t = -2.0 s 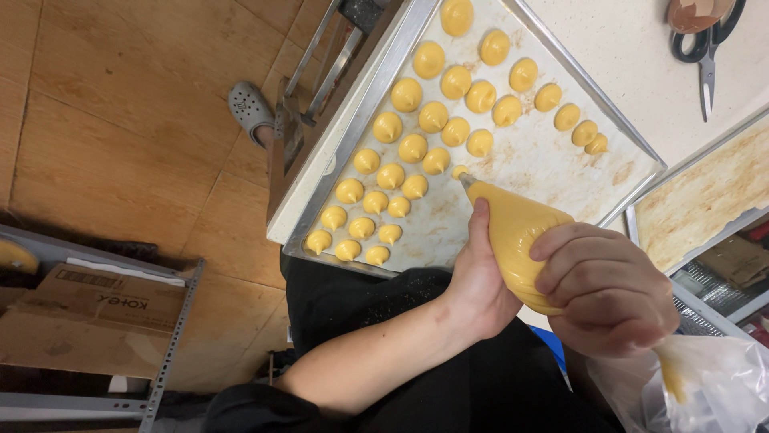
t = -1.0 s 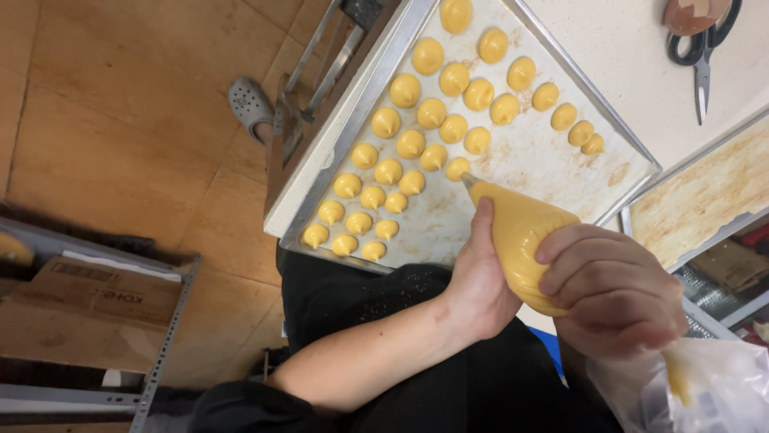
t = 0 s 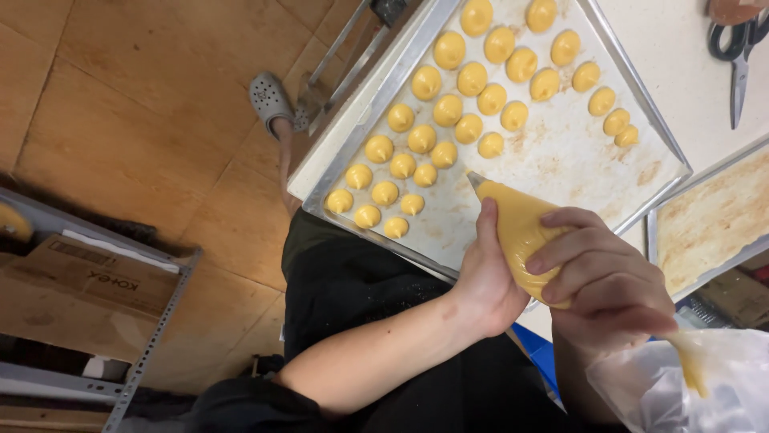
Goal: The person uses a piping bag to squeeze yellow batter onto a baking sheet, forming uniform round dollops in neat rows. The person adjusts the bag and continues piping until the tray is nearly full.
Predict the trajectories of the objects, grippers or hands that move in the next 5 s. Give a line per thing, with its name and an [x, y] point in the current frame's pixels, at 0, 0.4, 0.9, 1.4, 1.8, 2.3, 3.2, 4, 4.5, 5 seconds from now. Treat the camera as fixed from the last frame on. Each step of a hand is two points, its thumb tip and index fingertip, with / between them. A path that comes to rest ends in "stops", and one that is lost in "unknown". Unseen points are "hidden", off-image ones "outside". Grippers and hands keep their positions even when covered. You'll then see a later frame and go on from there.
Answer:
piping bag of yellow batter: [537, 243] [534, 238] [534, 241] [539, 245] [522, 274] [512, 255] [516, 257] [671, 279] [645, 308] [618, 352]
left hand: [481, 203]/[537, 206] [477, 199]/[537, 205] [480, 199]/[537, 203] [486, 204]/[537, 204] [470, 233]/[521, 234] [466, 216]/[521, 223] [468, 216]/[523, 222] [529, 319]/[529, 284] [431, 249]/[452, 209] [465, 269]/[503, 233]
right hand: [685, 335]/[580, 308] [678, 329]/[574, 304] [677, 326]/[577, 305] [684, 339]/[583, 308] [649, 385]/[561, 345] [614, 351]/[550, 321] [623, 355]/[555, 323] outside/[727, 326] [718, 361]/[679, 362] [679, 403]/[646, 412]

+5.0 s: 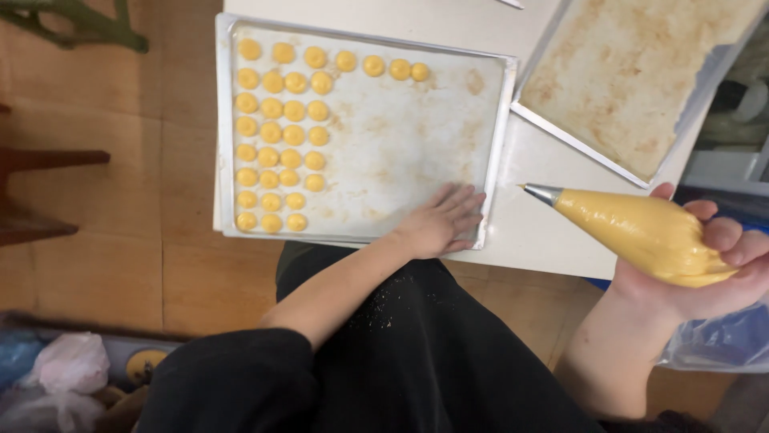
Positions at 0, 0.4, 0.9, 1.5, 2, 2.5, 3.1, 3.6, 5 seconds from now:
piping bag of yellow batter: [651, 235] [662, 281] [660, 283] [658, 297] [616, 203] [482, 206] [431, 202] [428, 199] [459, 231]
left hand: [467, 241]/[478, 194] [468, 203]/[466, 158] [475, 182]/[486, 151] [451, 212]/[461, 187] [403, 258]/[395, 232] [436, 225]/[462, 215] [402, 195]/[438, 189] [402, 192]/[440, 186] [420, 217]/[461, 219]
right hand: [768, 251]/[715, 275] outside/[726, 336] outside/[739, 333] outside/[727, 345] [746, 190]/[688, 233] [602, 197]/[525, 223] [485, 203]/[461, 229] [469, 189]/[457, 224] [559, 234]/[506, 259]

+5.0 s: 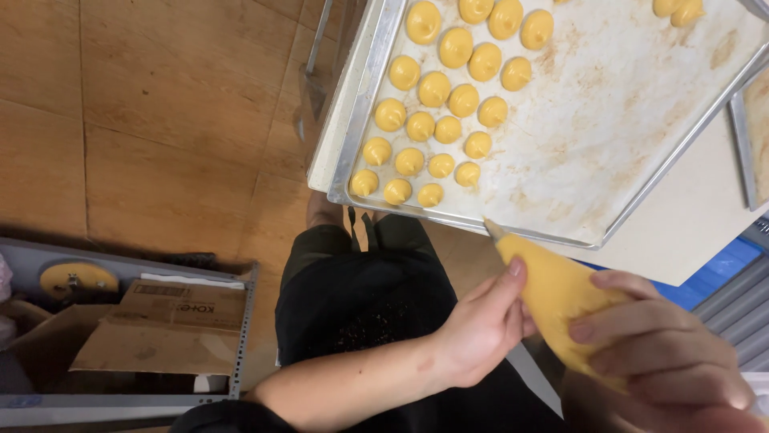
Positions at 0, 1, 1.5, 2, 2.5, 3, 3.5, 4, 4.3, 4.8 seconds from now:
piping bag of yellow batter: [572, 307] [539, 283] [538, 287] [598, 318] [720, 260] [711, 132] [702, 85] [701, 77] stops
left hand: [513, 261]/[560, 268] [487, 242]/[533, 241] [488, 244]/[534, 247] [541, 267]/[579, 267] [648, 208]/[693, 212] [623, 106]/[690, 98] [605, 78]/[687, 57] [605, 75]/[684, 52] [605, 74]/[683, 53] [604, 74]/[685, 58]
right hand: outside/[643, 382] [655, 380]/[584, 346] [663, 386]/[585, 350] outside/[672, 405] outside outside outside outside outside outside

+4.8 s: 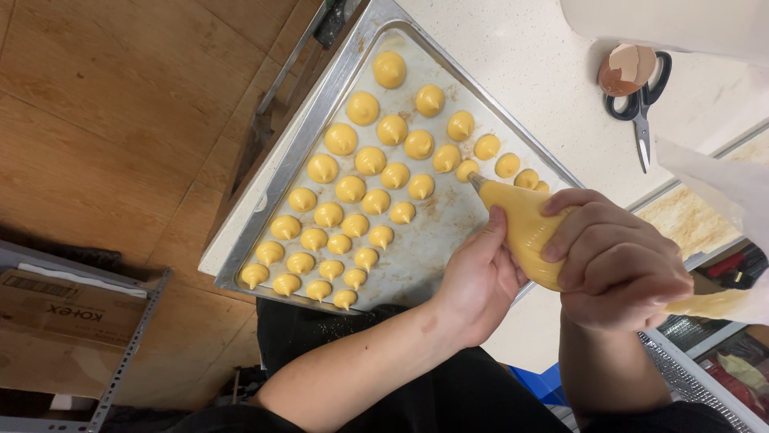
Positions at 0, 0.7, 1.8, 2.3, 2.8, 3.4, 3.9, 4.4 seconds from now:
piping bag of yellow batter: [538, 236] [563, 287] [510, 262] [511, 263] [526, 298] [490, 276] stops
left hand: [491, 208]/[538, 211] [514, 258]/[556, 257] [466, 232]/[513, 228] [467, 232]/[513, 230] [482, 267]/[520, 269] [448, 246]/[490, 244] stops
right hand: [701, 301]/[593, 293] outside/[623, 366] [623, 342]/[557, 318] [626, 337]/[559, 318] [658, 408]/[581, 378] [559, 342]/[530, 333] [566, 344]/[535, 335] [576, 351]/[538, 336]

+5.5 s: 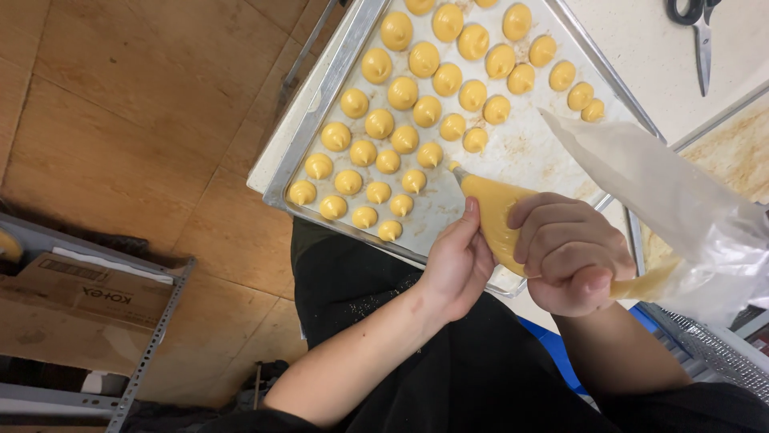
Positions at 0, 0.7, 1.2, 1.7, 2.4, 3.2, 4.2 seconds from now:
piping bag of yellow batter: [509, 223] [509, 218] [525, 234] [498, 243] [493, 244] [503, 246] [514, 256]
left hand: [467, 198]/[510, 198] [468, 195]/[513, 195] [485, 208]/[516, 229] [459, 223]/[492, 238] [457, 218]/[493, 226] [467, 219]/[502, 237] [475, 232]/[509, 240]
right hand: [600, 274]/[560, 277] [601, 266]/[560, 271] [679, 313]/[590, 309] [620, 308]/[550, 305] [594, 304]/[546, 300] [626, 315]/[560, 310] [634, 320]/[560, 320]

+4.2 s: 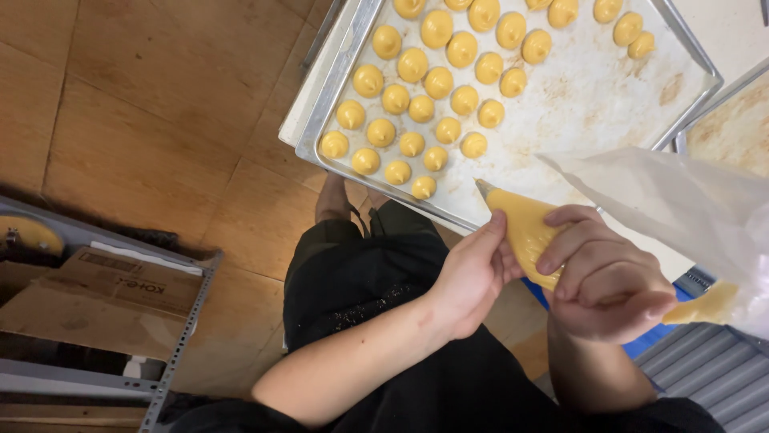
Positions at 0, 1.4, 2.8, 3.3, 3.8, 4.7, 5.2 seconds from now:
piping bag of yellow batter: [537, 237] [515, 226] [502, 247] [500, 244] [502, 245] [605, 277] [710, 322]
left hand: [494, 212]/[533, 220] [480, 203]/[522, 215] [469, 224]/[496, 243] [464, 219]/[500, 238] [465, 222]/[501, 241] [571, 243]/[595, 239] outside/[754, 329]
right hand: [681, 304]/[591, 306] [618, 266]/[563, 286] [604, 294]/[550, 307] [588, 287]/[543, 300] [591, 288]/[546, 301] [721, 323]/[641, 303] outside

